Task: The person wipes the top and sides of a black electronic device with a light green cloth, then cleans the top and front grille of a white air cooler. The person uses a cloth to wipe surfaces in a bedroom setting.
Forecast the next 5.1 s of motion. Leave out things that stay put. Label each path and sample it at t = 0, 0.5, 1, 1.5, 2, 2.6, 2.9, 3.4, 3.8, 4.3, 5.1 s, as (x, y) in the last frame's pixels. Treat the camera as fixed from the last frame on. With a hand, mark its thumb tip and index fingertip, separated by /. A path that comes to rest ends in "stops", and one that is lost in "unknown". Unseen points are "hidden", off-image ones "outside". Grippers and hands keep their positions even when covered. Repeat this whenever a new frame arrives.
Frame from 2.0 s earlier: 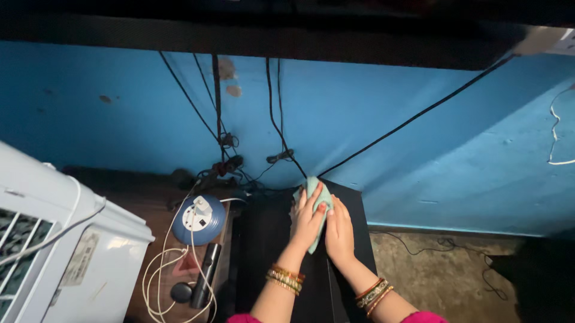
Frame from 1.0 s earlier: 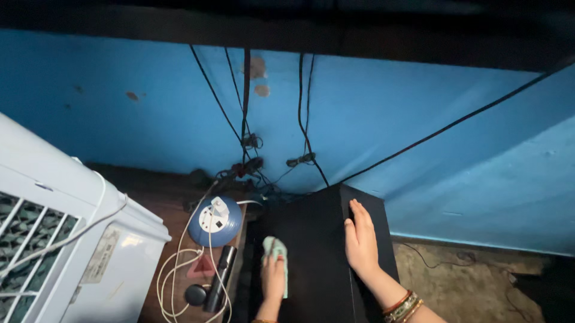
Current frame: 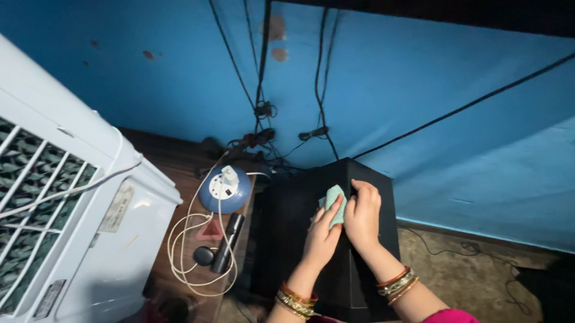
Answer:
light green cloth: (333, 204) (285, 201) (269, 202) (258, 249) (283, 239) (311, 251) (291, 256) (335, 271) (284, 263) (259, 275) (273, 277)
black speaker box: (328, 238) (327, 232) (331, 221) (328, 233) (327, 244) (327, 243) (323, 243) (325, 235) (327, 243) stops
left hand: (337, 224)/(338, 199) (291, 197)/(284, 186) (272, 193)/(266, 186) (260, 241)/(253, 232) (291, 242)/(285, 224) (315, 257)/(310, 232) (293, 254)/(288, 235) (342, 284)/(334, 255) (286, 265)/(281, 247) (260, 269)/(253, 259) (277, 275)/(270, 259)
right hand: (354, 198)/(355, 182) (349, 197)/(355, 184) (355, 194)/(361, 178) (354, 195)/(361, 180) (340, 204)/(348, 185) (341, 243)/(330, 219) (343, 240)/(347, 217) (347, 237)/(351, 218) (357, 240)/(359, 221) (362, 239)/(362, 221) (351, 237)/(356, 218)

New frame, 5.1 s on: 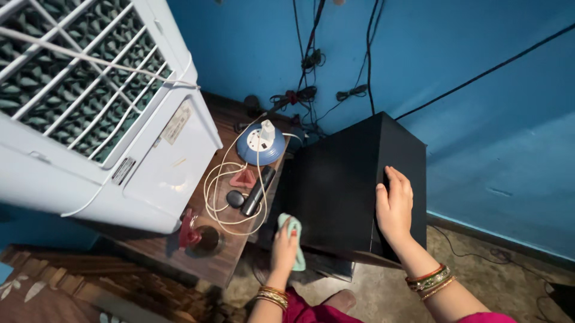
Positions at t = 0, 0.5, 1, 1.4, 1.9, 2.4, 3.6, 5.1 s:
light green cloth: (291, 233) (295, 218) (346, 196) (307, 191) (287, 184) (295, 162) (332, 163) (270, 206)
black speaker box: (356, 190) (355, 190) (352, 184) (352, 183) (350, 185) (359, 183) (350, 177) (312, 170)
left hand: (296, 231)/(290, 216) (298, 220)/(293, 204) (338, 213)/(349, 189) (310, 198)/(307, 181) (289, 173)/(284, 169) (298, 153)/(295, 148) (322, 187)/(342, 157) (278, 226)/(280, 201)
right hand: (381, 185)/(388, 167) (383, 188)/(389, 169) (374, 183)/(383, 164) (362, 178)/(372, 163) (358, 179)/(376, 154) (361, 178)/(376, 150) (354, 167)/(356, 148) (310, 203)/(308, 180)

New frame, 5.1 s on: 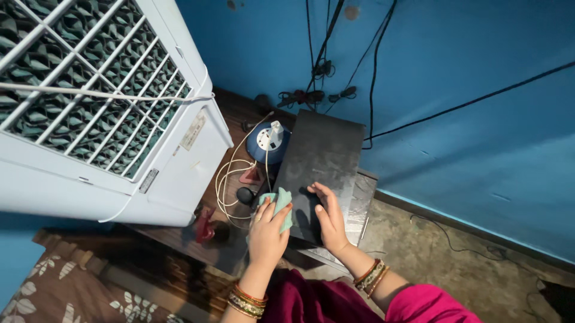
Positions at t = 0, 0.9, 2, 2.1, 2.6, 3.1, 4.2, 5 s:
light green cloth: (279, 206) (396, 220) (357, 131) (358, 127) (352, 168) (360, 144) (368, 131) (373, 132)
black speaker box: (319, 172) (317, 176) (317, 176) (317, 176) (317, 176) (317, 176) (324, 178) (329, 179)
left hand: (286, 225)/(289, 203) (411, 211)/(392, 179) (316, 185)/(312, 153) (315, 185)/(311, 154) (316, 185)/(311, 155) (334, 200)/(308, 178) (320, 223)/(294, 233) (327, 224)/(303, 234)
right hand: (317, 206)/(316, 184) (418, 206)/(405, 190) (355, 134)/(368, 118) (354, 138)/(368, 120) (353, 192)/(354, 166) (380, 153)/(364, 141) (368, 136)/(365, 121) (374, 137)/(370, 121)

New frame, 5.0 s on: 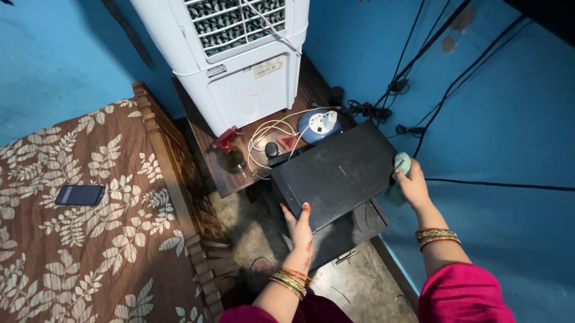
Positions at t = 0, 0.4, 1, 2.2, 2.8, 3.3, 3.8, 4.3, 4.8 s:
light green cloth: (401, 168) (402, 169) (357, 197) (325, 168) (381, 131) (307, 165) (340, 217) (316, 176) (372, 135)
black speaker box: (334, 175) (336, 175) (342, 178) (324, 158) (316, 159) (322, 164) (324, 160) (319, 156) (311, 156)
left hand: (306, 205)/(283, 203) (306, 200)/(282, 197) (337, 222)/(327, 185) (309, 160)/(299, 138) (308, 157)/(298, 136) (307, 150)/(300, 136) (319, 167)/(324, 138) (343, 140)/(318, 128) (342, 146)/(326, 128)
right hand: (398, 171)/(405, 157) (399, 173)/(407, 160) (356, 217)/(361, 190) (309, 182)/(326, 159) (377, 138)/(394, 127) (292, 180)/(310, 168) (349, 210)/(350, 210) (302, 179)/(316, 166) (364, 144)/(378, 134)

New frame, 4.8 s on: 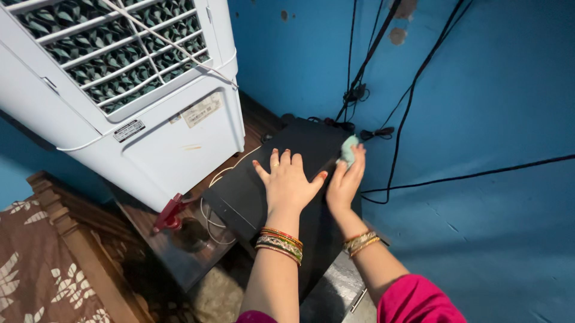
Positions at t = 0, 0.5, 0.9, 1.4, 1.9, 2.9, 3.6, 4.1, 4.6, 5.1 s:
light green cloth: (349, 150) (360, 212) (349, 222) (305, 222) (357, 208) (343, 233) (302, 274) (328, 247) (339, 277) (357, 259)
black speaker box: (287, 197) (292, 197) (293, 199) (294, 191) (294, 195) (303, 196) (299, 199) (299, 191) stops
left hand: (321, 174)/(294, 159) (320, 174)/(295, 158) (318, 173)/(294, 158) (317, 161)/(293, 154) (313, 171)/(295, 154) (302, 154)/(295, 141) (281, 142)/(285, 130) (285, 142)/(290, 133) stops
right hand: (343, 163)/(355, 146) (356, 211)/(366, 208) (359, 206)/(354, 206) (295, 251)/(298, 220) (356, 209)/(366, 196) (338, 234)/(349, 221) (303, 292)/(291, 286) (302, 213)/(302, 213) (350, 260)/(346, 251) (351, 270)/(352, 258)

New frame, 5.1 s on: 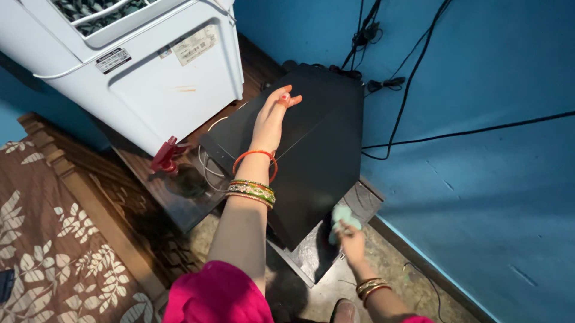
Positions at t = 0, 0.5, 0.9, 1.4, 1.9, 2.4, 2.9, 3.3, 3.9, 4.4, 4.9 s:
light green cloth: (344, 222) (316, 216) (303, 236) (282, 175) (304, 219) (310, 138) (325, 173) (327, 124) (356, 157) (329, 217) (287, 257)
black speaker box: (295, 148) (291, 151) (291, 150) (291, 149) (289, 152) (284, 153) (286, 155) (287, 158) (289, 153) (291, 151) (299, 147)
left hand: (284, 94)/(290, 86) (283, 91)/(288, 85) (285, 93)/(288, 86) (284, 95)/(287, 87) (282, 94)/(286, 87) (286, 102)/(288, 92) (286, 102)/(289, 94) (291, 107)/(301, 102) (292, 104)/(309, 112) (289, 102)/(307, 108) (288, 97)/(306, 103)
right hand: (338, 231)/(340, 221) (310, 213)/(318, 210) (296, 232)/(301, 231) (261, 200)/(269, 189) (298, 216)/(308, 214) (299, 146)/(311, 136) (320, 175)/(331, 171) (313, 138)/(327, 120) (347, 167)/(361, 158) (334, 207)/(324, 205) (301, 246)/(285, 248)

